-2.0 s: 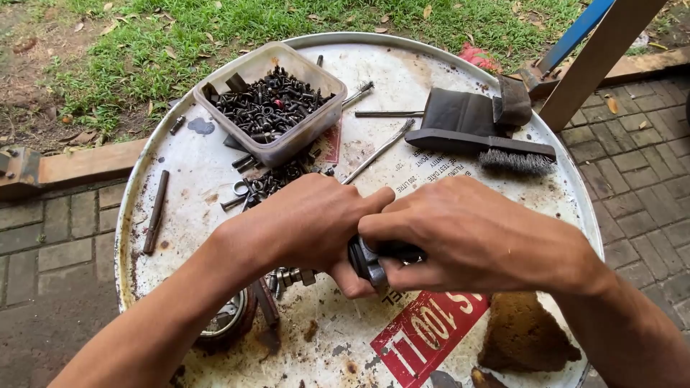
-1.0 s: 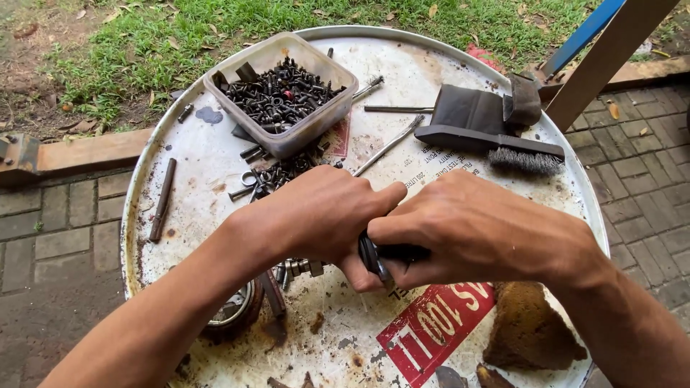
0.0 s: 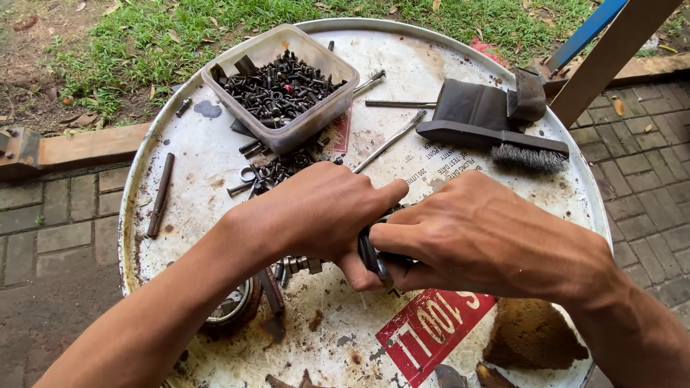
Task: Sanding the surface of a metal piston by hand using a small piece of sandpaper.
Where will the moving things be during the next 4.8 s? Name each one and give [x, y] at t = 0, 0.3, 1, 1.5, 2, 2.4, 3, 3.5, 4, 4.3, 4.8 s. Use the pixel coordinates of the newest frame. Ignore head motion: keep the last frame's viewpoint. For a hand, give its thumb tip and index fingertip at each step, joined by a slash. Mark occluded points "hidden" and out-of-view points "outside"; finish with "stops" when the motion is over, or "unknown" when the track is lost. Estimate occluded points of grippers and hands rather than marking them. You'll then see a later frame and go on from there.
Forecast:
metal piston: [373, 254] [375, 256] [375, 257] [376, 256] [378, 254] [386, 246] [384, 250] [386, 243] [385, 244] [385, 243] [373, 248]
small piece of dark sandpaper: [397, 258] [402, 254] [401, 255] [403, 254] [411, 248] [435, 221] [421, 237] [439, 229] [427, 237] [426, 231] [396, 251]
left hand: [370, 298]/[373, 208] [378, 284]/[373, 208] [372, 302]/[375, 207] [371, 298]/[373, 208] [376, 293]/[372, 211] [378, 287]/[376, 206] [384, 298]/[362, 206] [381, 299]/[364, 208] [384, 299]/[366, 207] [382, 296]/[374, 203] [374, 293]/[382, 208]
right hand: [381, 274]/[413, 259] [388, 269]/[416, 255] [391, 257]/[416, 257] [392, 261]/[420, 255] [396, 258]/[419, 256] [414, 237]/[397, 221] [405, 245]/[417, 240] [413, 256]/[421, 244] [422, 248]/[431, 244] [415, 250]/[412, 239] [392, 262]/[391, 252]

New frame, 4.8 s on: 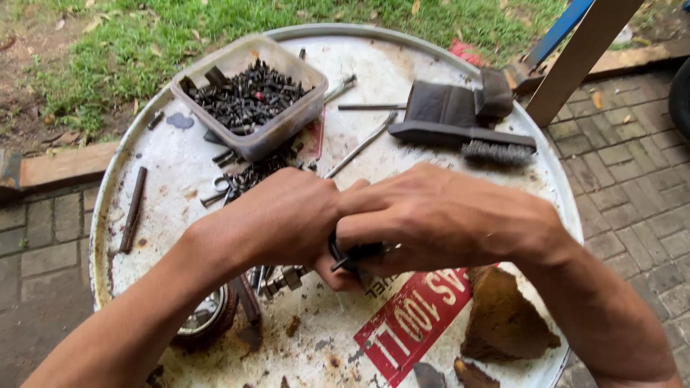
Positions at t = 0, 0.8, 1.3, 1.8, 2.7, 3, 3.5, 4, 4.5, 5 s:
small piece of dark sandpaper: [361, 253] [354, 260] [389, 229] [380, 240] [371, 255] [381, 247] [376, 249] [359, 252] [372, 243] [355, 253]
left hand: [349, 297]/[355, 213] [354, 281]/[330, 238] [356, 302]/[337, 217] [357, 301]/[338, 214] [358, 300]/[336, 215] [356, 302]/[338, 213] [358, 295]/[341, 214] [357, 291]/[356, 204] [356, 300]/[337, 218] [355, 302]/[351, 213]
right hand: [359, 264]/[355, 254] [356, 266]/[350, 257] [387, 247]/[381, 229] [384, 252]/[360, 240] [402, 241]/[387, 242] [397, 237]/[399, 245] [372, 256]/[378, 246] [355, 271]/[387, 245] [371, 258]/[376, 240] [369, 267]/[360, 254]

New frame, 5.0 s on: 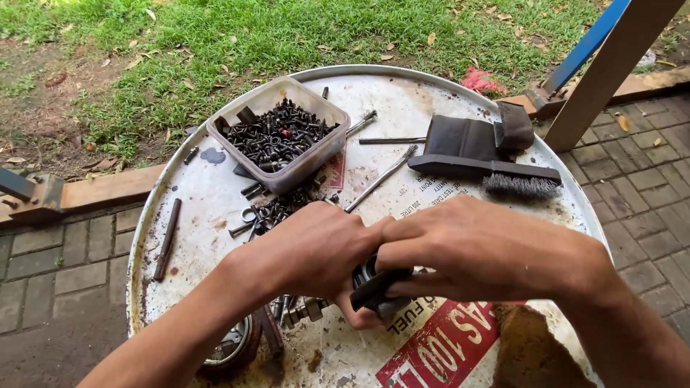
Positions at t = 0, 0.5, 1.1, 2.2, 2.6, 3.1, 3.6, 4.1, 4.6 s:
small piece of dark sandpaper: [377, 287] [399, 284] [395, 289] [402, 281] [397, 280] [373, 291] [385, 290] [369, 293] [386, 290]
left hand: [378, 335]/[373, 243] [382, 335]/[365, 249] [377, 339]/[365, 249] [380, 333]/[368, 248] [377, 339]/[364, 249] [363, 282]/[376, 246] [373, 334]/[366, 253] [359, 279]/[371, 253] [376, 336]/[369, 253]
right hand: [393, 301]/[383, 288] [416, 299]/[415, 286] [406, 303]/[416, 289] [423, 299]/[414, 291] [414, 295]/[413, 295] [392, 300]/[388, 286] [412, 302]/[402, 295] [393, 305]/[390, 295] [410, 299]/[399, 302]

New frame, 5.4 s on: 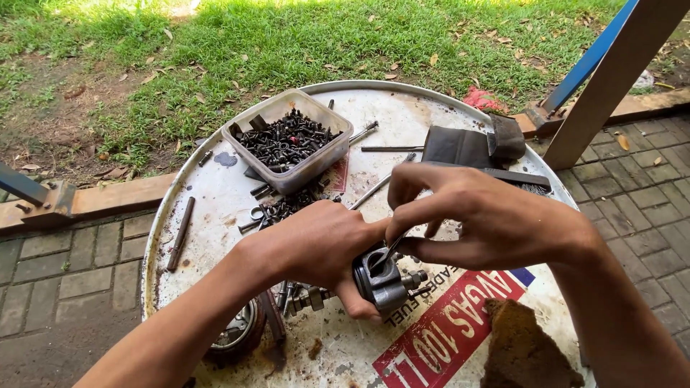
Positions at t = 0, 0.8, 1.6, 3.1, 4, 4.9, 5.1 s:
metal piston: [381, 278] [374, 260] [368, 255] [371, 247] stops
small piece of dark sandpaper: [395, 246] [415, 243] [362, 228] [395, 241] [372, 254] [375, 254] [376, 259]
left hand: [370, 329]/[383, 241] [373, 311]/[351, 232] [370, 292]/[356, 238] [371, 298]/[352, 233] [369, 296]/[355, 227] [364, 299]/[373, 223] [363, 301]/[376, 222]
right hand: [403, 254]/[392, 249] [411, 258]/[414, 255] [362, 237]/[358, 237] [393, 248]/[381, 237] [382, 254]/[379, 238] [394, 249]/[380, 242] [394, 257]/[382, 251]

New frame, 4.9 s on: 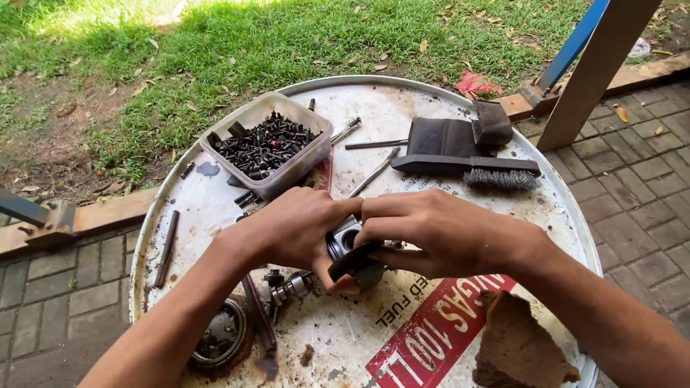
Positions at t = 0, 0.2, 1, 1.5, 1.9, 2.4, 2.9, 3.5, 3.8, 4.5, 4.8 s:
small piece of dark sandpaper: [355, 259] [356, 264] [381, 231] [396, 207] [371, 240] [370, 243] [363, 252] [353, 264] [358, 265] stops
left hand: [350, 304]/[357, 224] [348, 306]/[360, 223] [356, 297]/[338, 240] [357, 297]/[339, 236] [358, 298]/[338, 235] [359, 300]/[336, 234] [357, 298]/[338, 231] [357, 296]/[351, 229] [354, 298]/[341, 231] stops
right hand: [373, 252]/[358, 246] [374, 260]/[361, 255] [391, 245]/[370, 233] [396, 230]/[391, 228] [376, 251]/[358, 237] [370, 251]/[360, 242] [374, 256]/[357, 245] [376, 265]/[364, 248] [367, 268]/[357, 258] [367, 260]/[368, 253] [369, 264]/[368, 254]

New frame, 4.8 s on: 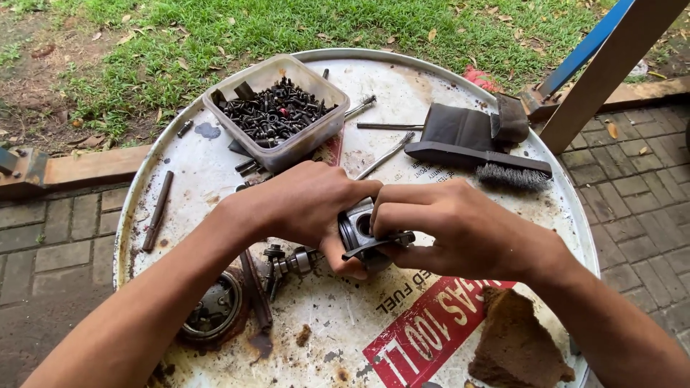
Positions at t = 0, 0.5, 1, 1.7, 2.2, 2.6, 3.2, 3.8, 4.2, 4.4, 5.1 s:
small piece of dark sandpaper: [375, 245] [384, 241] [371, 243] [370, 246] [386, 238] [368, 248] [388, 241] [391, 242] [387, 244] [372, 248] [384, 248]
left hand: [351, 289]/[349, 208] [363, 282]/[351, 211] [356, 284]/[378, 202] [350, 286]/[373, 206] [363, 283]/[372, 209] [350, 285]/[374, 206] [362, 283]/[358, 210] [361, 280]/[377, 205] [365, 284]/[361, 215] [359, 277]/[355, 214] [360, 285]/[386, 200]
right hand: [384, 248]/[386, 237] [394, 243]/[387, 235] [379, 243]/[381, 236] [378, 245]/[385, 239] [399, 245]/[388, 240] [384, 250]/[386, 240] [396, 249]/[392, 241] [404, 253]/[397, 239] [404, 250]/[392, 241] [387, 252]/[393, 242] [391, 260]/[388, 243]

